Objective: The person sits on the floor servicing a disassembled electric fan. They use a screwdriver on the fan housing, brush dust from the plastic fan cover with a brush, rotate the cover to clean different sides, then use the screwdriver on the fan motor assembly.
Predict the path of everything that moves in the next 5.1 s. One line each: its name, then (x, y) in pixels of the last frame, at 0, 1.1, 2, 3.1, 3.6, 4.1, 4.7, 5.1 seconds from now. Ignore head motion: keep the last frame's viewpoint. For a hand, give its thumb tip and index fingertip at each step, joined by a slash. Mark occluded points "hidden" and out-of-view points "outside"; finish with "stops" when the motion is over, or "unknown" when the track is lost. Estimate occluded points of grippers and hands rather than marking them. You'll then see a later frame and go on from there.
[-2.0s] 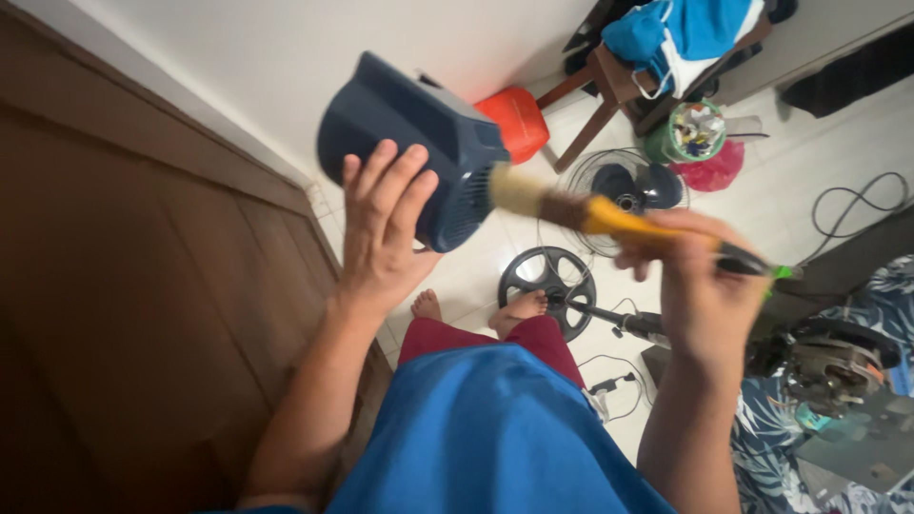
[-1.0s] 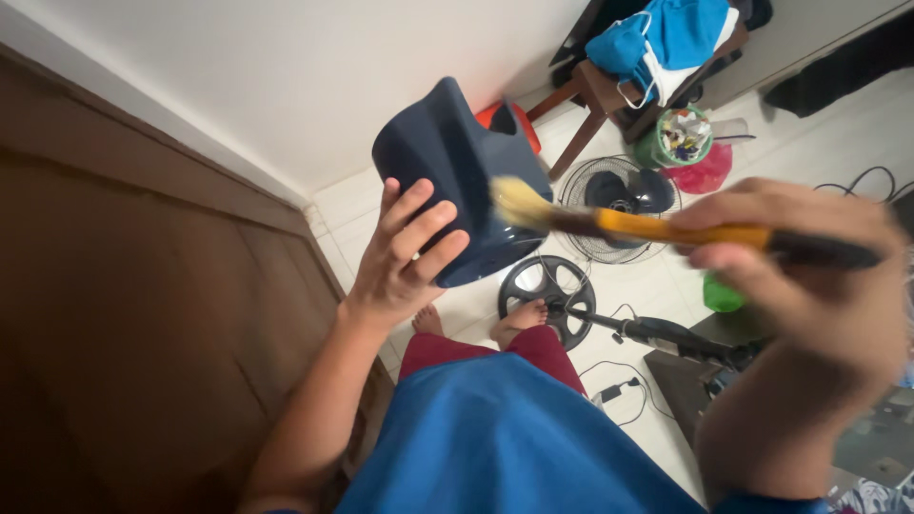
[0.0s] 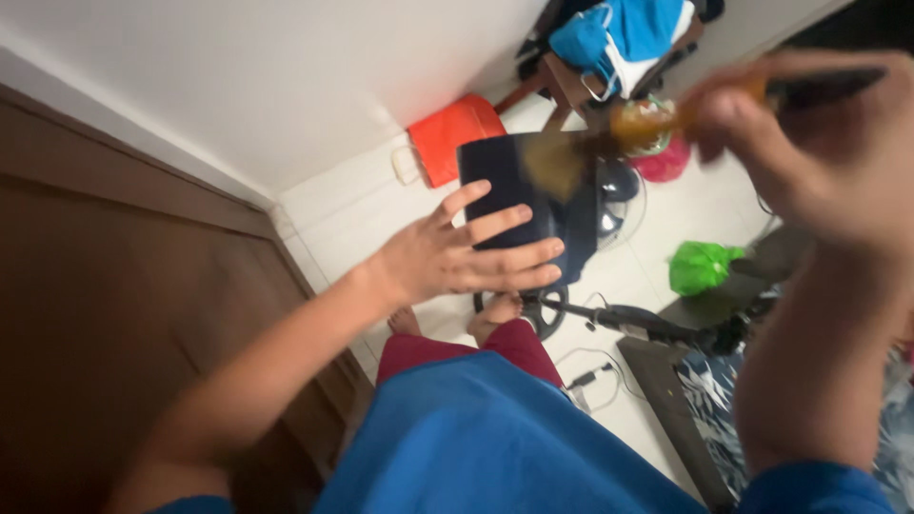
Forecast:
dark blue plastic motor cover: (528, 207) (579, 253) (580, 240) (538, 217) (551, 251) (547, 252) (543, 251) (516, 238)
yellow-handled paintbrush: (650, 128) (767, 211) (644, 218) (677, 271) (730, 282) (682, 268) (690, 292) (742, 329)
left hand: (527, 308)/(559, 271) (527, 276)/(598, 320) (585, 320)/(501, 220) (512, 285)/(534, 279) (521, 310)/(550, 313) (509, 317)/(546, 323) (508, 306)/(540, 311) (439, 286)/(471, 197)
right hand: (723, 89)/(703, 91) (806, 265)/(782, 236) (661, 269)/(652, 244) (775, 282)/(752, 276) (790, 274)/(756, 277) (765, 263)/(742, 265) (746, 289)/(724, 287) (814, 379)/(774, 353)

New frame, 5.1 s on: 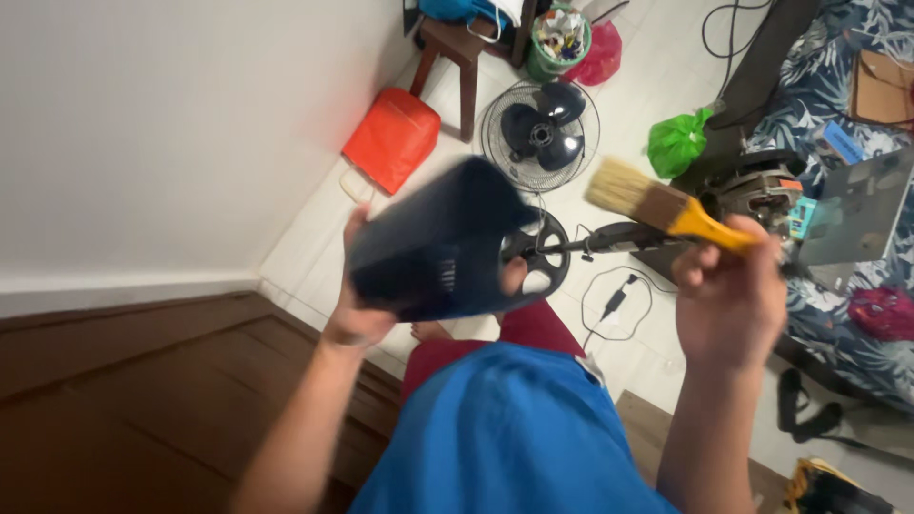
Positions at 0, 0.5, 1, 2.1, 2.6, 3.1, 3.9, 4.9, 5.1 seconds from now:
dark blue plastic motor cover: (440, 243) (415, 261) (420, 279) (390, 269) (372, 277) (375, 312) (386, 303) (348, 324) (347, 320)
yellow-handled paintbrush: (695, 223) (697, 248) (723, 233) (469, 230) (459, 278) (435, 289) (440, 335) (469, 339) (485, 324)
left hand: (386, 325)/(381, 225) (330, 325)/(349, 227) (320, 335)/(319, 195) (317, 339)/(294, 200) (300, 351)/(247, 180) (282, 363)/(260, 181) (284, 364)/(279, 182) (262, 394)/(226, 195) (267, 392)/(231, 190)
right hand: (780, 243)/(734, 233) (811, 304)/(748, 273) (779, 288)/(751, 252) (484, 259)/(473, 226) (485, 269)/(471, 249) (522, 333)/(497, 278) (503, 354)/(469, 321) (492, 361)/(472, 328) (503, 330)/(481, 307)

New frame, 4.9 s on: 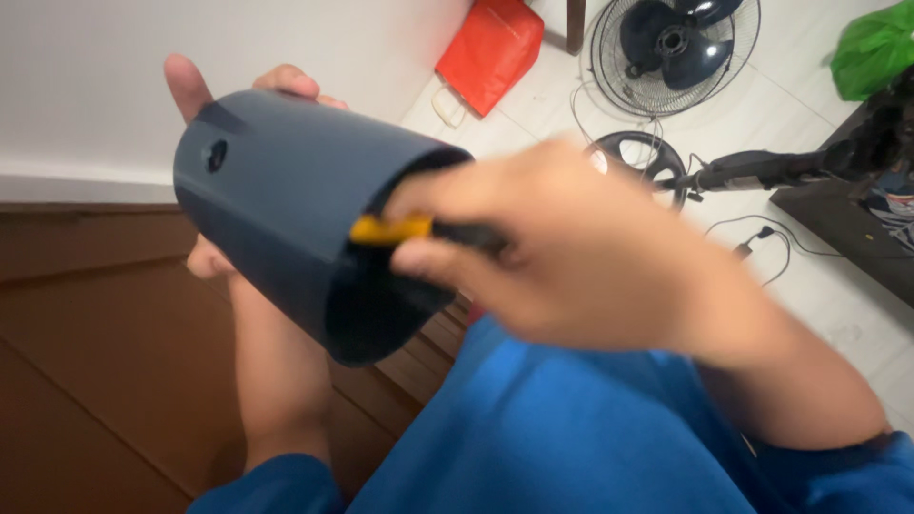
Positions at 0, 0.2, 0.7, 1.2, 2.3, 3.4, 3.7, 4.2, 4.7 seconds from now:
dark blue plastic motor cover: (317, 214) (310, 208) (252, 138) (205, 133) (196, 153) (306, 116) (378, 176) (562, 219) (856, 373)
yellow-handled paintbrush: (378, 228) (432, 223) (372, 175) (349, 193) (225, 159) (585, 179) (647, 243) (777, 335) (867, 479)
left hand: (220, 266)/(180, 63) (219, 264)/(175, 55) (168, 191)/outside (120, 180)/outside (91, 211)/(91, 38) (328, 186)/(288, 133) (392, 186)/(348, 149) (564, 214)/(521, 200) (825, 346)/(821, 355)
right hand: (402, 256)/(389, 218) (450, 231)/(433, 204) (410, 214)/(364, 167) (427, 215)/(370, 185) (340, 207)/(271, 171) (653, 214)/(628, 184) (694, 267)/(672, 253) (803, 362)/(784, 346) (832, 479)/(842, 462)

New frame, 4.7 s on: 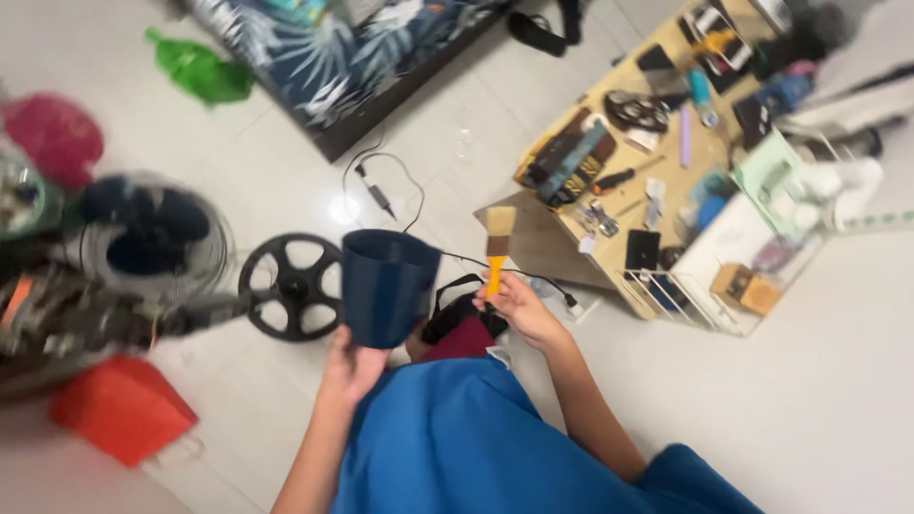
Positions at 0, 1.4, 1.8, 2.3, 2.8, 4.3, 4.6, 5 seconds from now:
dark blue plastic motor cover: (387, 286) (453, 162) (460, 147) (438, 142) (336, 189) (311, 51) stops
yellow-handled paintbrush: (496, 263) (551, 203) (583, 153) (518, 72) (466, 189) (388, 195) (378, 179) (382, 213)
left hand: (346, 329)/(375, 299) (462, 221)/(464, 191) (451, 203)/(413, 112) (430, 202)/(386, 119) (360, 224)/(293, 185) (386, 176)/(393, 186) (397, 165)/(401, 174) (406, 212)/(405, 208)
right hand: (491, 294)/(484, 274) (547, 219)/(536, 206) (581, 170)/(575, 155) (534, 96)/(535, 94) (460, 195)/(462, 193) (391, 213)/(393, 189) (501, 231)/(490, 222) (619, 162)/(641, 172)

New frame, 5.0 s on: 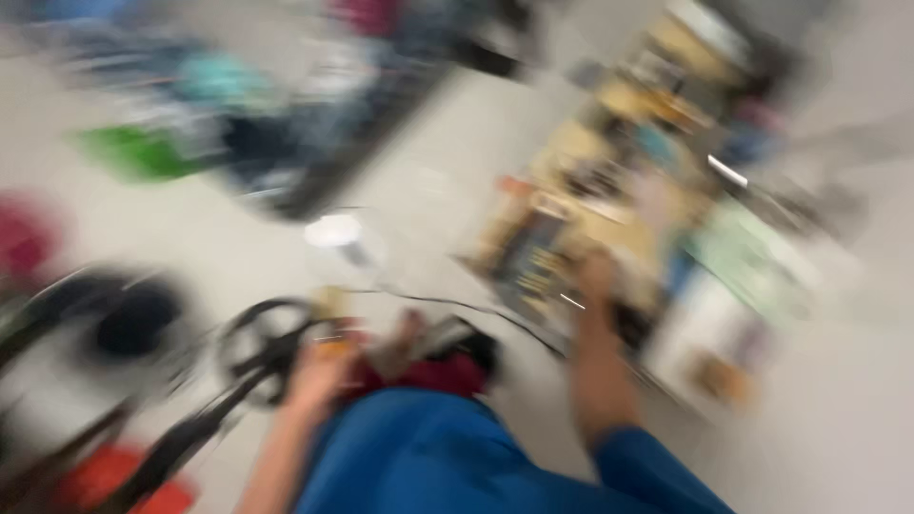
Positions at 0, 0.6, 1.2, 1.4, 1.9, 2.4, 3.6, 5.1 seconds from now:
yellow-handled paintbrush: (333, 340) (249, 460) outside outside outside outside outside outside
left hand: (357, 337)/(358, 324) (266, 459)/(277, 423) outside outside outside outside outside outside
right hand: (579, 235)/(603, 242) (531, 182)/(544, 183) outside/(85, 500) outside outside outside/(161, 490) (150, 508)/(157, 468) outside

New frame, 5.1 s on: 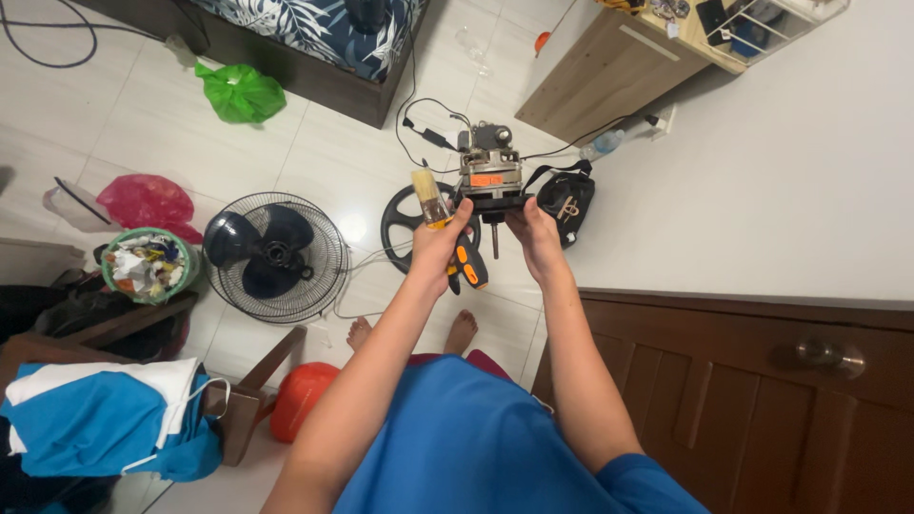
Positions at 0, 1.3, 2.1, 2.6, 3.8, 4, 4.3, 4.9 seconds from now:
yellow-handled paintbrush: (438, 226) (439, 182) (436, 174) (414, 258) (449, 170) stops
black and orange screwdriver: (463, 247) (462, 218) (458, 215) (440, 277) (531, 239) stops
fan motor assembly on stand: (490, 174) (499, 139) (498, 136) (497, 144) (505, 156) stops
left hand: (469, 200)/(464, 208) (467, 150)/(465, 186) (465, 140)/(465, 181) (439, 243)/(452, 250) (480, 164)/(468, 143) stops
right hand: (532, 187)/(498, 186) (540, 137)/(511, 177) (539, 133)/(511, 165) (491, 280)/(478, 270) (535, 264)/(541, 242) stops

